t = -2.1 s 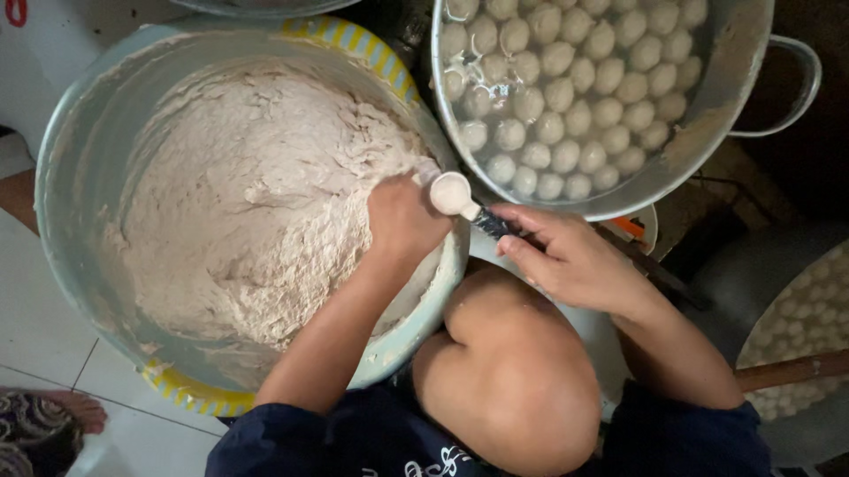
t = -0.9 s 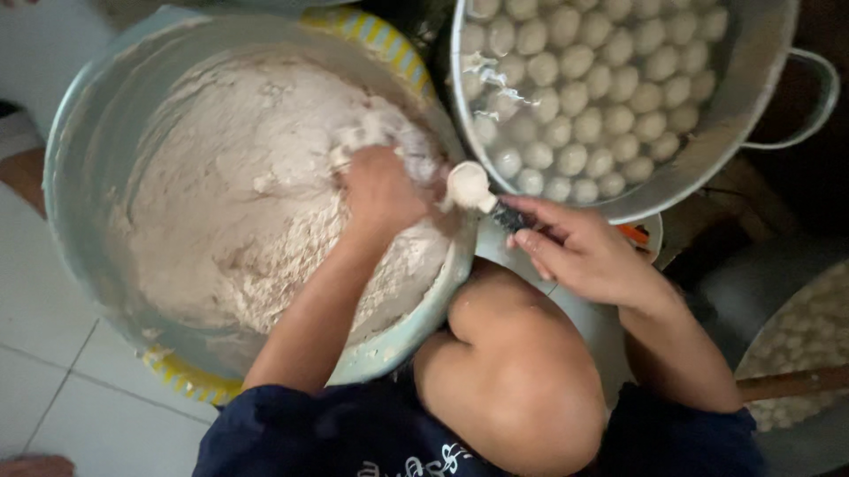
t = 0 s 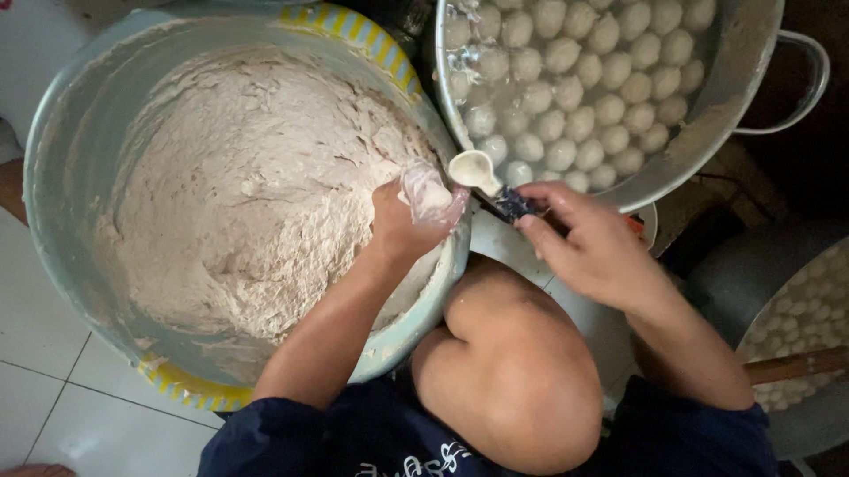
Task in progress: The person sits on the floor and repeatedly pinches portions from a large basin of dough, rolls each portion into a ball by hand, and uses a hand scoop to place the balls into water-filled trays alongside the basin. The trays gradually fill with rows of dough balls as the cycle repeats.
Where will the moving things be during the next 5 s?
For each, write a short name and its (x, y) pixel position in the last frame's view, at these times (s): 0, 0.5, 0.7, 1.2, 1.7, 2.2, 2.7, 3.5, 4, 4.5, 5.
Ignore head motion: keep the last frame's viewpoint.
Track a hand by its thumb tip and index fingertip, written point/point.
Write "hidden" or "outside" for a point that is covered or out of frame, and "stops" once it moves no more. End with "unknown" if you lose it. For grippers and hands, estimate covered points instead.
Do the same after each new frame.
white scoop with black handle: (495, 189) (491, 191) (531, 143) (491, 195) (515, 165) (562, 105) (489, 196) (531, 158) (476, 213) (526, 122) (495, 199)
dough ball: (434, 197) (468, 171) (504, 126) hidden hidden hidden hidden hidden hidden hidden hidden
dough ball: hidden hidden hidden (445, 200) (494, 135) (521, 90) hidden hidden hidden hidden hidden
dough ball: hidden hidden hidden hidden hidden hidden hidden (424, 198) (451, 197) hidden hidden
left hand: (462, 186)/(441, 192) (451, 195)/(417, 184) (450, 178)/(432, 175) (467, 196)/(450, 191) (453, 218)/(409, 232) (456, 179)/(438, 186) (468, 200)/(454, 192) (451, 179)/(439, 188) (463, 212)/(443, 190) (429, 187)/(395, 191) (466, 198)/(449, 193)
right hand: (526, 224)/(523, 194) (522, 228)/(510, 191) (552, 180)/(554, 136) (520, 235)/(510, 186) (541, 207)/(529, 162) (580, 147)/(591, 108) (515, 231)/(507, 190) (555, 194)/(553, 153) (505, 246)/(488, 207) (553, 160)/(554, 117) (534, 224)/(527, 199)

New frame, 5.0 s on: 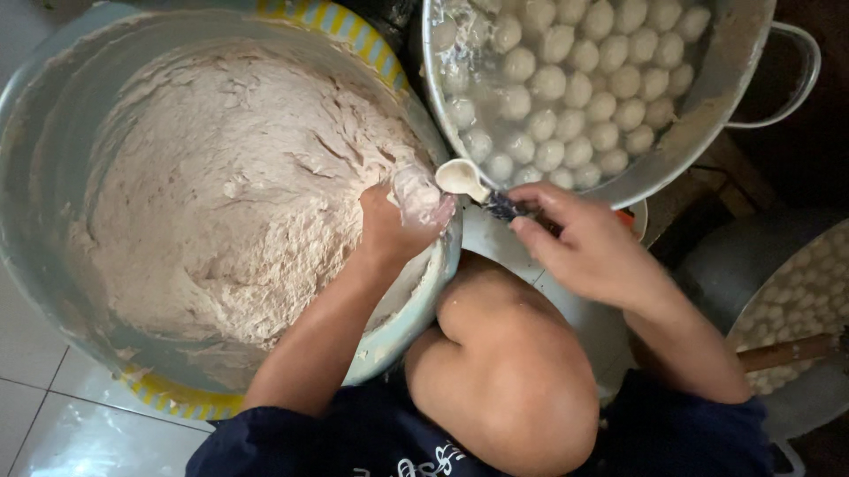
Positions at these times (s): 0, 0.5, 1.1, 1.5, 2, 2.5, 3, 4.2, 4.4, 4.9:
white scoop with black handle: (483, 196) (468, 211) (485, 199) (474, 213) (529, 157) (471, 214) (519, 106) (522, 141) (540, 137) (466, 217)
dough ball: (423, 199) (441, 195) hidden hidden hidden hidden hidden hidden hidden hidden
dough ball: hidden hidden (430, 205) (448, 194) hidden hidden hidden hidden hidden hidden
dough ball: hidden hidden hidden hidden (416, 197) (446, 196) hidden hidden hidden hidden
dough ball: hidden hidden hidden hidden hidden hidden hidden hidden (412, 192) (442, 199)
left hand: (453, 194)/(436, 189) (437, 200)/(413, 194) (459, 197)/(444, 193) (449, 201)/(413, 187) (447, 181)/(430, 200) (447, 206)/(425, 199) (409, 196)/(376, 200) (444, 177)/(418, 180) (440, 179)/(427, 184) (452, 212)/(437, 194)
right hand: (521, 221)/(515, 196) (504, 236)/(485, 203) (523, 236)/(505, 187) (507, 247)/(478, 208) (550, 203)/(545, 157) (500, 246)/(483, 212) (541, 146)/(542, 97) (548, 178)/(542, 127) (550, 183)/(550, 141) (496, 254)/(474, 215)

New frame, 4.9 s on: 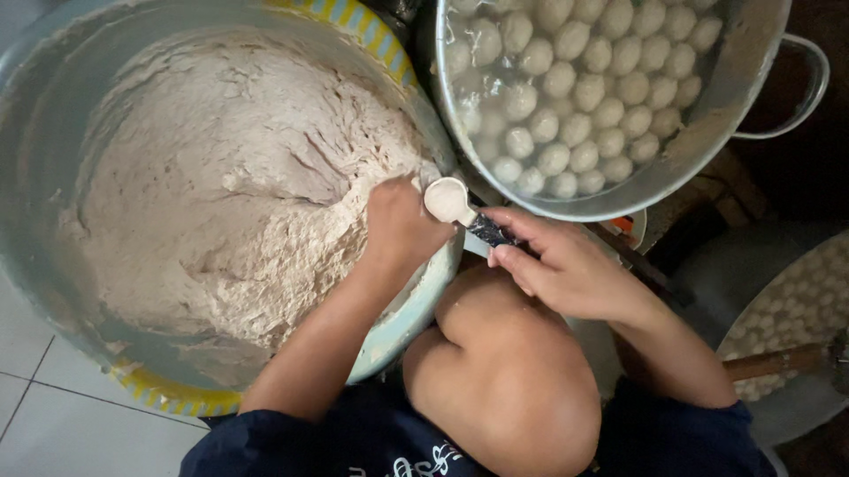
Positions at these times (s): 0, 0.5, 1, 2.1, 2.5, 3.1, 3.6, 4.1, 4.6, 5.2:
white scoop with black handle: (470, 219) (526, 90) (484, 196) (479, 207) (484, 188) (544, 96) (565, 132) (468, 210) (564, 122) (470, 213)
dough ball: hidden hidden hidden (438, 199) (461, 163) (511, 79) hidden hidden hidden hidden
dough ball: hidden hidden hidden hidden hidden hidden (416, 185) (443, 191) (519, 109) hidden
left hand: (454, 213)/(440, 194) (441, 186)/(419, 182) (455, 195)/(437, 191) (455, 205)/(442, 193) (429, 221)/(393, 220) (428, 174)/(405, 169) (444, 173)/(427, 185) (447, 203)/(426, 186) (431, 171)/(422, 176) (450, 201)/(442, 193)
right hand: (498, 257)/(478, 217) (551, 140)/(558, 86) (516, 235)/(506, 197) (512, 247)/(502, 203) (523, 224)/(503, 187) (560, 143)/(573, 98) (570, 178)/(577, 141) (495, 245)/(483, 211) (570, 164)/(574, 120) (497, 249)/(479, 212)

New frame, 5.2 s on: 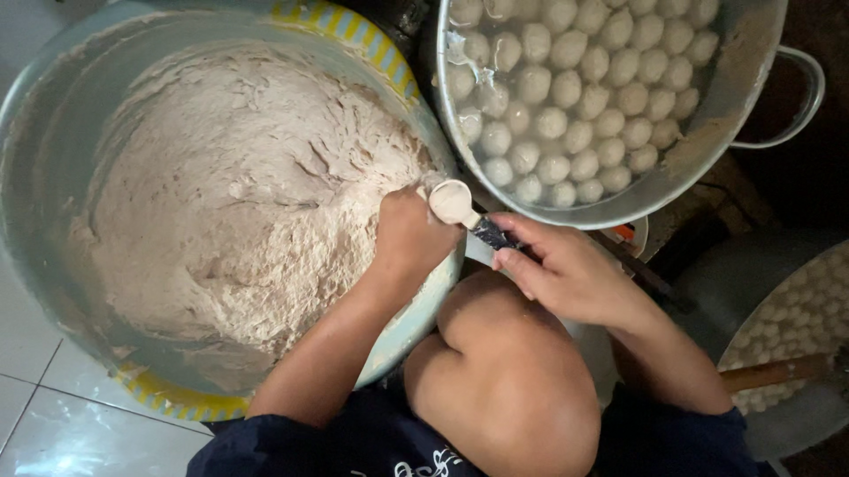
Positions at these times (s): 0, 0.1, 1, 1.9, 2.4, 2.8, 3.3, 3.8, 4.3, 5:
white scoop with black handle: (475, 223) (477, 218) (516, 169) (491, 194) (464, 220) (536, 133) (470, 219) (528, 139) (473, 223) (511, 123)
dough ball: hidden hidden hidden (433, 200) (439, 202) (489, 129) hidden hidden hidden hidden
dough ball: hidden hidden hidden hidden hidden (413, 192) (445, 202) (485, 134) hidden hidden
left hand: (455, 210)/(447, 203) (439, 193)/(425, 191) (435, 173)/(429, 171) (458, 195)/(445, 192) (448, 208)/(419, 194) (441, 183)/(429, 185) (458, 209)/(450, 196) (443, 179)/(432, 184) (463, 218)/(459, 200) (428, 190)/(403, 175)
right hand: (502, 258)/(484, 221) (509, 249)/(488, 214) (545, 198)/(542, 162) (522, 230)/(511, 201) (501, 250)/(479, 215) (548, 171)/(547, 125) (498, 251)/(480, 207) (544, 175)/(544, 129) (504, 257)/(491, 208) (539, 168)/(543, 124)

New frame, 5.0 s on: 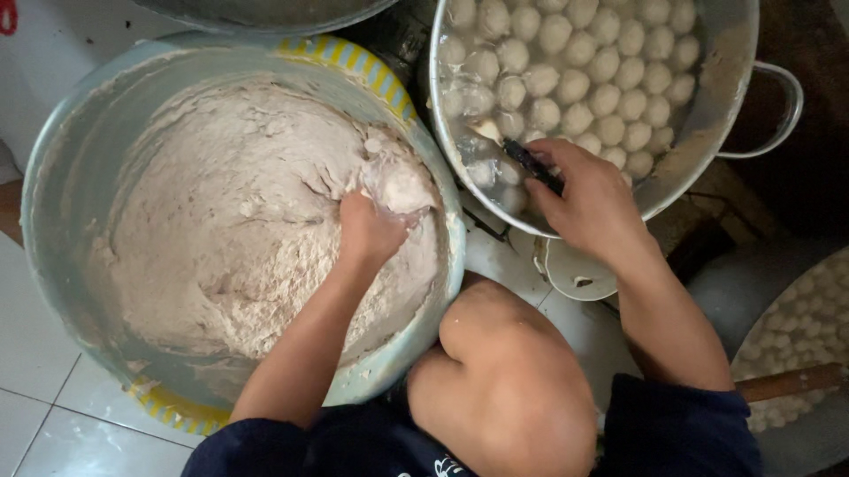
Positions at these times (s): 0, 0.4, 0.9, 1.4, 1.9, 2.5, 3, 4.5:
white scoop with black handle: (504, 142) (528, 164) (467, 221) (524, 156) (469, 228) (538, 144) (473, 233) (515, 184)
dough ball: hidden (416, 200) (442, 203) hidden hidden hidden hidden hidden
dough ball: hidden hidden hidden (414, 210) (446, 211) (488, 140) hidden hidden
dough ball: hidden hidden hidden hidden hidden (416, 213) (449, 217) hidden
left hand: (428, 207)/(404, 194) (439, 192)/(432, 195) (445, 220)/(430, 197) (440, 198)/(432, 195) (454, 222)/(443, 214) (442, 199)/(433, 208) (456, 223)/(444, 217) (413, 167)/(367, 181)
right hand: (533, 184)/(535, 142) (545, 203)/(542, 177) (501, 248)/(485, 217) (544, 195)/(539, 158) (498, 262)/(481, 225) (543, 184)/(547, 141) (499, 265)/(481, 222) (542, 223)/(526, 179)

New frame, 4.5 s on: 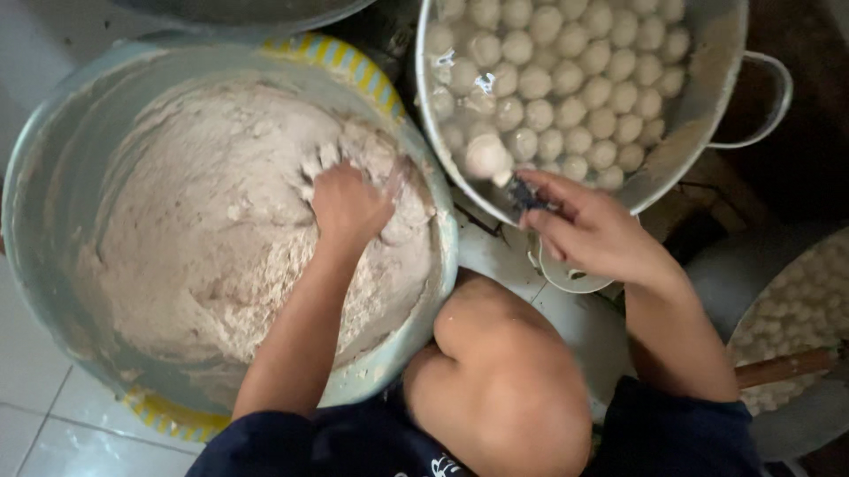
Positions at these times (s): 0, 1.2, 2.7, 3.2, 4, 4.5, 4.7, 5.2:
white scoop with black handle: (507, 180) (482, 216) (535, 167) (468, 233) (581, 105) (477, 215) (464, 230) (529, 150)
dough ball: hidden hidden (424, 223) (444, 218) (554, 87) hidden hidden hidden
dough ball: hidden hidden hidden hidden hidden (432, 220) (439, 217) (501, 135)
left hand: (403, 165)/(358, 181) (441, 216)/(428, 210) (450, 206)/(435, 223) (448, 224)/(432, 215) (429, 190)/(407, 198) (454, 217)/(439, 211) (452, 223)/(442, 209) (430, 205)/(416, 202)
right hand: (535, 220)/(517, 175) (517, 252)/(494, 209) (545, 209)/(543, 169) (498, 266)/(475, 233) (580, 152)/(594, 111) (504, 250)/(493, 204) (491, 259)/(477, 218) (549, 189)/(545, 140)

